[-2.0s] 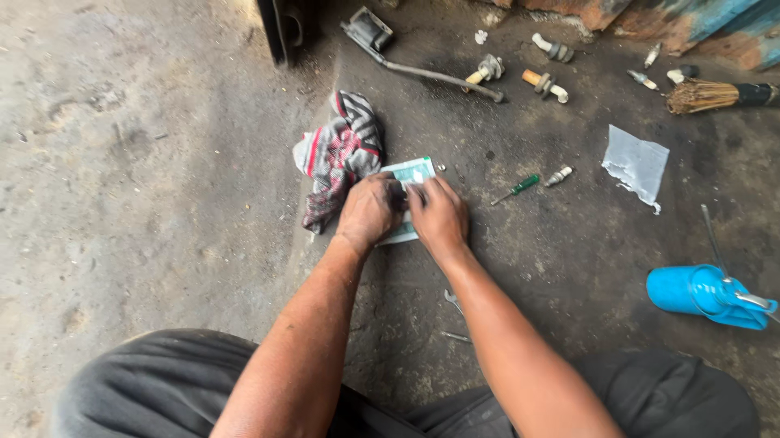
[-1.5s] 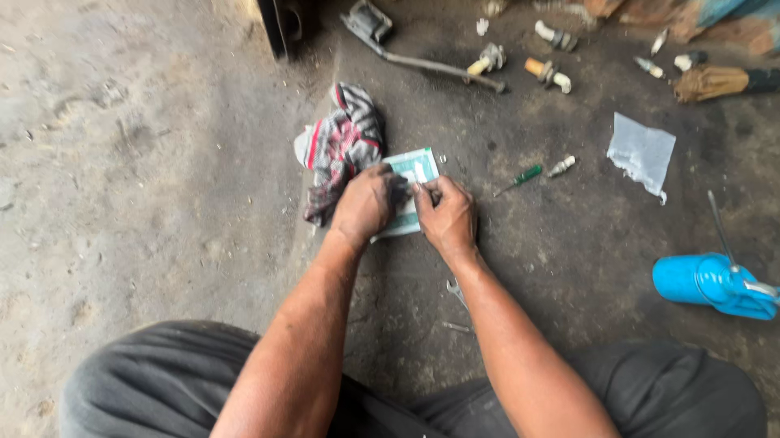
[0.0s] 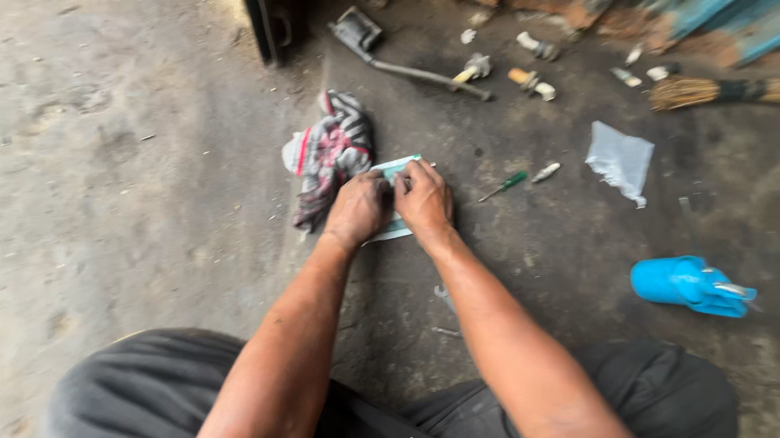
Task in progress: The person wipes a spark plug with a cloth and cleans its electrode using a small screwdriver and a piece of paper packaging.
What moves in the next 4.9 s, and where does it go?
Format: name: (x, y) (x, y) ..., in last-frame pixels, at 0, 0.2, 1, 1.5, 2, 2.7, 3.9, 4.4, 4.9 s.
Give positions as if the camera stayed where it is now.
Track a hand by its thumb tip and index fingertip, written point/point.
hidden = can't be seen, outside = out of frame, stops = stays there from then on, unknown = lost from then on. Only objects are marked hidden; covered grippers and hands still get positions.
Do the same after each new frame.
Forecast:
reddish-brown folded sandpaper: hidden (426, 161) (418, 161) (429, 194) (429, 193) (430, 193) (423, 190) (427, 183) (431, 175)
left hand: (388, 201)/(387, 197) (394, 196)/(390, 189) (394, 202)/(394, 198) (390, 193)/(386, 187) (392, 195)/(392, 182) (398, 192)/(396, 181) (393, 193)/(388, 186) (393, 199)/(389, 193) (390, 202)/(388, 195)
right hand: (398, 175)/(407, 175) (412, 160)/(421, 166) (403, 155)/(413, 157) (412, 184)/(419, 186) (402, 193)/(408, 189) (414, 182)/(423, 185) (404, 183)/(411, 193) (406, 172)/(415, 177) (414, 170)/(425, 177)

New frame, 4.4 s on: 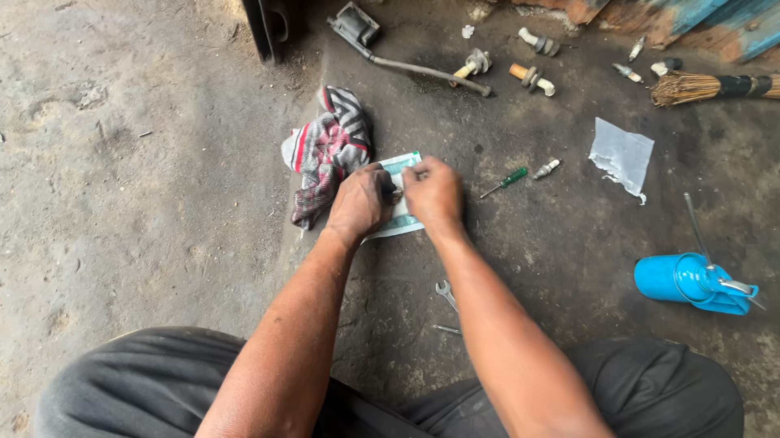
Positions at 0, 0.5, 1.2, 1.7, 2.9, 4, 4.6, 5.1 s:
white ceramic spark plug: (396, 193) (400, 192) (406, 188) hidden (358, 122) (438, 139) (465, 169) (474, 121)
grey and red striped cloth: (327, 151) (327, 151) (327, 151) (327, 151) (341, 159) (461, 199) (444, 231) (449, 198)
reddish-brown folded sandpaper: (426, 181) (430, 173) (425, 205) (425, 192) hidden (429, 157) stops
left hand: (392, 197)/(387, 191) (389, 200)/(386, 193) (390, 192)/(393, 188) (393, 195)/(389, 189) (341, 114)/(338, 110) (417, 123)/(411, 127) (450, 148)/(450, 141) (462, 177)/(441, 112)
right hand: (405, 170)/(414, 175) (413, 168)/(424, 175) (411, 197)/(423, 200) (407, 182)/(418, 186) (359, 151)/(377, 139) (526, 127)/(490, 127) (469, 168)/(495, 149) (497, 128)/(481, 132)

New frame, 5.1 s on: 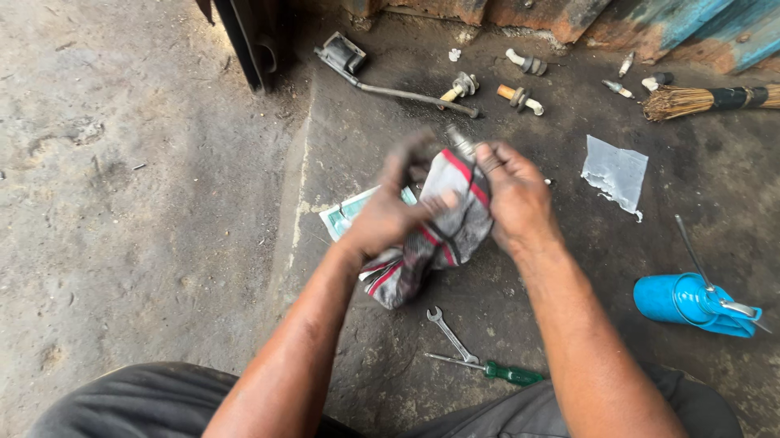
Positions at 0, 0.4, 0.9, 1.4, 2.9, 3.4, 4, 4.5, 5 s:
white ceramic spark plug: (463, 145) (472, 190) (402, 197) (397, 172) (408, 172) (409, 179) (404, 181) (406, 177) (409, 177)
grey and red striped cloth: (436, 225) (392, 363) (375, 348) stops
reddish-brown folded sandpaper: (420, 182) (420, 182) (418, 179) (444, 154) (427, 165) (419, 168) (415, 167) (410, 176) (415, 171)
left hand: (451, 201)/(429, 139) (440, 291)/(428, 259) (399, 200)/(399, 189) (380, 151)/(391, 133) (397, 152)/(396, 138) (394, 153)/(396, 143) (396, 156)/(399, 148) (387, 152)/(393, 144) (391, 152)/(395, 146)
right hand: (486, 151)/(471, 156) (480, 172)/(470, 184) (429, 197)/(433, 175) (458, 157)/(448, 152) (441, 164)/(430, 147) (446, 174)/(429, 166) (444, 168)/(425, 154) (449, 186)/(425, 168) (437, 173)/(424, 160)

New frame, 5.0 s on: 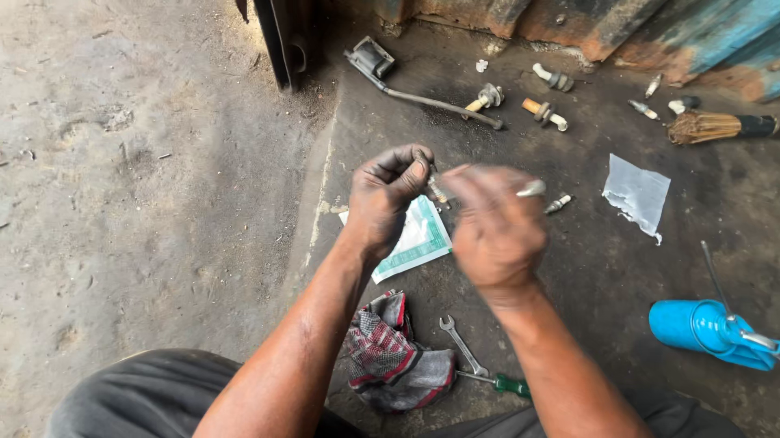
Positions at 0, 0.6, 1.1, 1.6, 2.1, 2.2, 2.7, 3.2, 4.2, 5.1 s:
white ceramic spark plug: (435, 187) (437, 192) (431, 184) (431, 180) (428, 190) (431, 178) (430, 188) (433, 182) (452, 195) (465, 211)
reddish-brown folded sandpaper: (448, 185) (443, 189) (449, 180) (464, 177) (458, 179) (464, 171) (468, 183) (458, 204) (505, 178) (480, 183)
left hand: (420, 162)/(424, 156) (424, 165)/(430, 156) (419, 164)/(429, 157) (417, 163)/(428, 157) (424, 165)/(433, 159) (422, 163)/(431, 157) (420, 163)/(430, 160) (421, 161)/(431, 159) (440, 176)/(453, 175) (461, 191)/(469, 188)
right hand: (467, 186)/(455, 173) (473, 185)/(453, 176) (464, 178)/(452, 169) (473, 184)/(458, 170) (465, 180)/(452, 164) (469, 177)/(458, 169) (469, 182)/(456, 168) (458, 177)/(454, 175) (517, 143)/(503, 154) (477, 152)/(473, 169)

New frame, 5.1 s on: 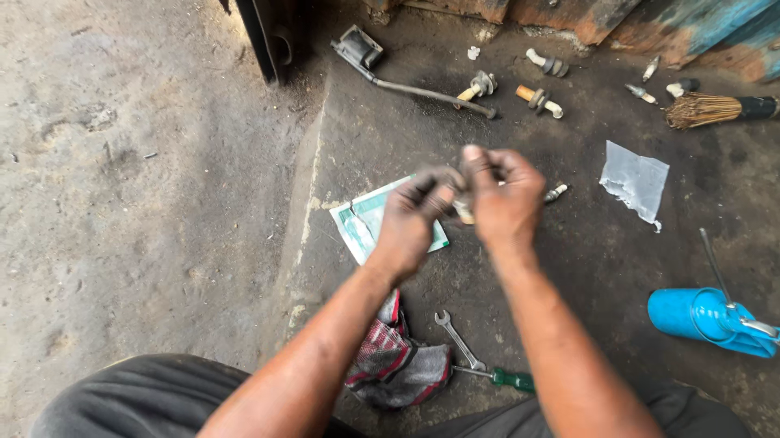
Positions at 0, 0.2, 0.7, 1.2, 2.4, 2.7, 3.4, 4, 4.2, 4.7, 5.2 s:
white ceramic spark plug: (459, 207) (442, 191) (456, 216) (433, 181) (402, 219) (398, 222) (407, 216) stops
reddish-brown folded sandpaper: (469, 180) (472, 189) (465, 183) (484, 181) (419, 235) (412, 211) (412, 265) stops
small green screwdriver: (514, 205) (514, 205) (514, 205) (514, 205) (514, 205) (514, 205) (507, 208) (418, 235) (418, 235) (426, 237) (426, 239)
white and teal paper packet: (384, 223) (384, 223) (384, 223) (384, 223) (384, 223) (384, 223) (384, 223) (384, 223) (384, 223) (384, 223) (396, 235)
left hand: (455, 187)/(463, 183) (435, 175)/(446, 175) (457, 198)/(464, 194) (420, 171)/(428, 165) (399, 225)/(393, 215) (397, 229)/(393, 220) (399, 227)/(393, 217) stops
right hand: (470, 146)/(466, 163) (482, 154)/(478, 173) (461, 158)/(457, 177) (479, 151)/(474, 171) (419, 211)/(422, 209) (408, 202)/(415, 202) (510, 215)/(506, 204) (420, 238)/(420, 226) stops

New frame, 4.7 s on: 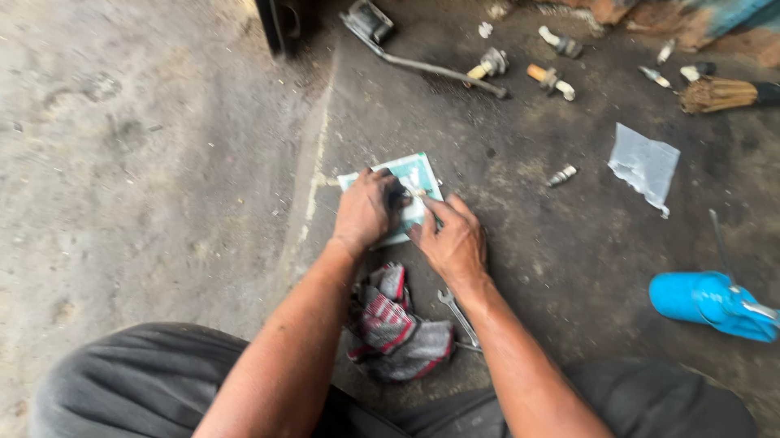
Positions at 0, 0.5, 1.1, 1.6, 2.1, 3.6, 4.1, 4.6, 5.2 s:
small green screwdriver: (433, 213) (433, 216) (438, 213) (436, 209) (434, 205) (442, 197) stops

